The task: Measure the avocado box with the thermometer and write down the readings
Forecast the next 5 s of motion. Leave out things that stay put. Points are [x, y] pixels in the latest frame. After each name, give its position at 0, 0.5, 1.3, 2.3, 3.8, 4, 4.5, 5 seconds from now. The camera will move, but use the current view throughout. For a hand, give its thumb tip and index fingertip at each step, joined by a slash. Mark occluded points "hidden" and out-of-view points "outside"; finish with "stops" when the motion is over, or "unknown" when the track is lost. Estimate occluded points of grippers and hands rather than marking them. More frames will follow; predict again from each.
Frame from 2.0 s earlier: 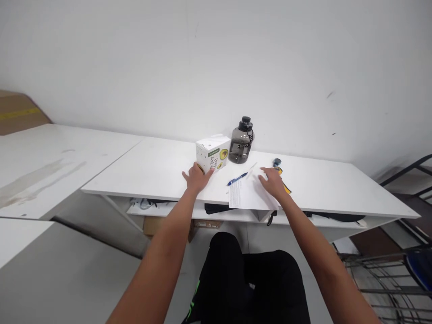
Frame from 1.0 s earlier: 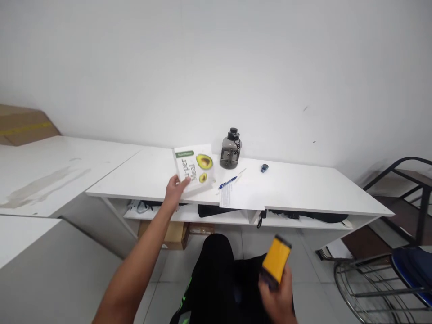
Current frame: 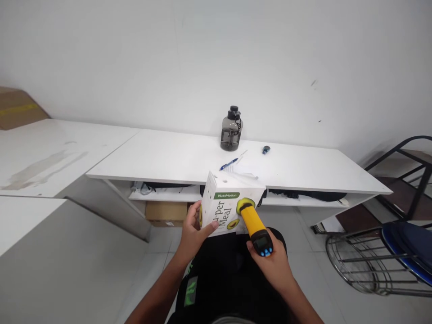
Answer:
white avocado Super Meal box: [231, 205] [231, 202] [205, 152] [211, 143] stops
yellow infrared thermometer: [256, 229] [264, 222] [268, 180] [266, 160] stops
blue pen: [229, 164] [229, 164] [229, 164] [229, 164] [244, 164] stops
left hand: [216, 219]/[204, 199] [214, 218]/[202, 199] [198, 168]/[181, 156] [208, 159]/[196, 151] stops
right hand: [249, 240]/[251, 233] [251, 239]/[253, 229] [262, 189]/[272, 179] [264, 166]/[270, 163] [233, 162]/[238, 169] stops

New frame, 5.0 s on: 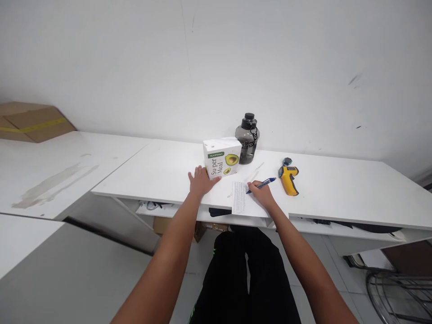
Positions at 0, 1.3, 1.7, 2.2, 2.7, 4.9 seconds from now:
white avocado Super Meal box: [222, 158] [222, 158] [222, 158] [222, 158] [222, 158] [228, 269]
yellow infrared thermometer: [288, 178] [288, 178] [288, 178] [288, 178] [288, 178] outside
blue pen: [262, 184] [263, 185] [255, 189] [239, 185] stops
right hand: [249, 183]/[253, 191] [250, 182]/[256, 191] [250, 181]/[248, 179] [251, 182]/[248, 176] [247, 185]/[243, 173] outside/[273, 317]

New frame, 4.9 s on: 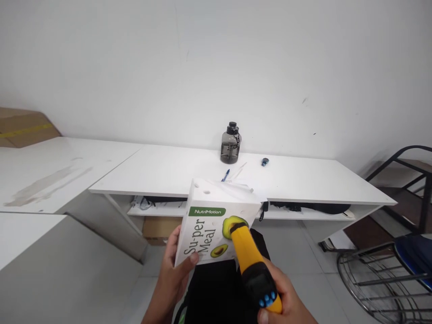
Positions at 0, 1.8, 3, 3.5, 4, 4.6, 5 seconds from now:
white avocado Super Meal box: [217, 225] [211, 223] [193, 162] [194, 163] [193, 165] [192, 163] [201, 160]
yellow infrared thermometer: [254, 265] [247, 256] [268, 237] [270, 178] [267, 169] [265, 172] [265, 172]
left hand: [196, 250]/[185, 225] [196, 242]/[183, 228] [199, 179]/[182, 178] [197, 180]/[182, 179] [196, 180]/[183, 180] [197, 181]/[183, 180] [206, 179]/[190, 175]
right hand: [257, 315]/[250, 257] [244, 294]/[240, 254] [259, 256]/[258, 236] [266, 182]/[273, 181] [262, 176]/[270, 173] [261, 177]/[268, 176] [262, 177]/[269, 176]

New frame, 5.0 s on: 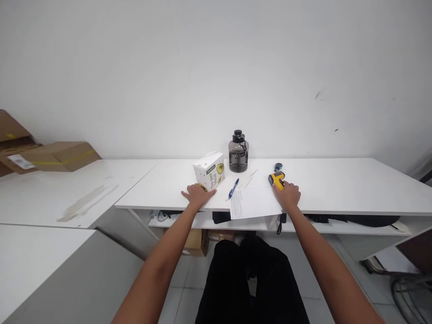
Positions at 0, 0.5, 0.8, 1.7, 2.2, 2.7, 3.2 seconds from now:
blue pen: [234, 188] [234, 188] [234, 188] [224, 193] [257, 190] [253, 188] [252, 189]
right hand: [275, 185]/[284, 183] [277, 184]/[285, 180] [264, 181]/[261, 174] [236, 189]/[232, 190] [252, 180]/[245, 189] [242, 188]/[244, 196] [242, 190]/[243, 197]

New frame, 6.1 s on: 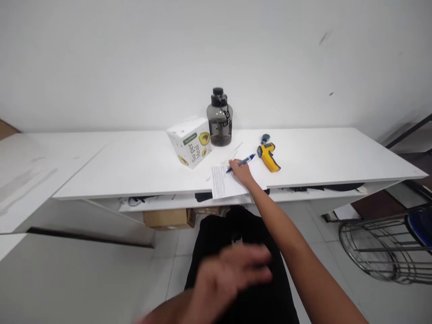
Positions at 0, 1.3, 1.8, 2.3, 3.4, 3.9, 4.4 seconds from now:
white avocado Super Meal box: [190, 142] [190, 143] [191, 215] [205, 255] [188, 263] [190, 248] [170, 205]
yellow infrared thermometer: [268, 156] [261, 151] [267, 285] outside outside [271, 222] [264, 183]
blue pen: [241, 163] [217, 170] stops
left hand: [193, 270]/[229, 235] [194, 164]/[180, 158] [187, 253]/[181, 222] [197, 307]/[185, 262] [196, 309]/[188, 271] [192, 288]/[186, 257] [183, 233]/[165, 217]
right hand: [230, 159]/[230, 168] [258, 156]/[264, 153] outside/[258, 266] outside/[274, 317] outside/[289, 313] unknown

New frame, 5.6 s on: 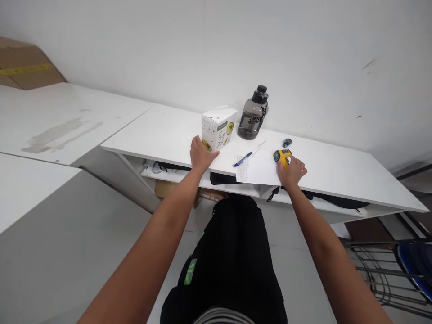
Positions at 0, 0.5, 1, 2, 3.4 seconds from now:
blue pen: [243, 159] [232, 156] [261, 158] stops
right hand: [282, 162]/[289, 156] [243, 156]/[240, 154] [252, 149]/[247, 153] [247, 158]/[254, 164] [250, 157]/[257, 164]

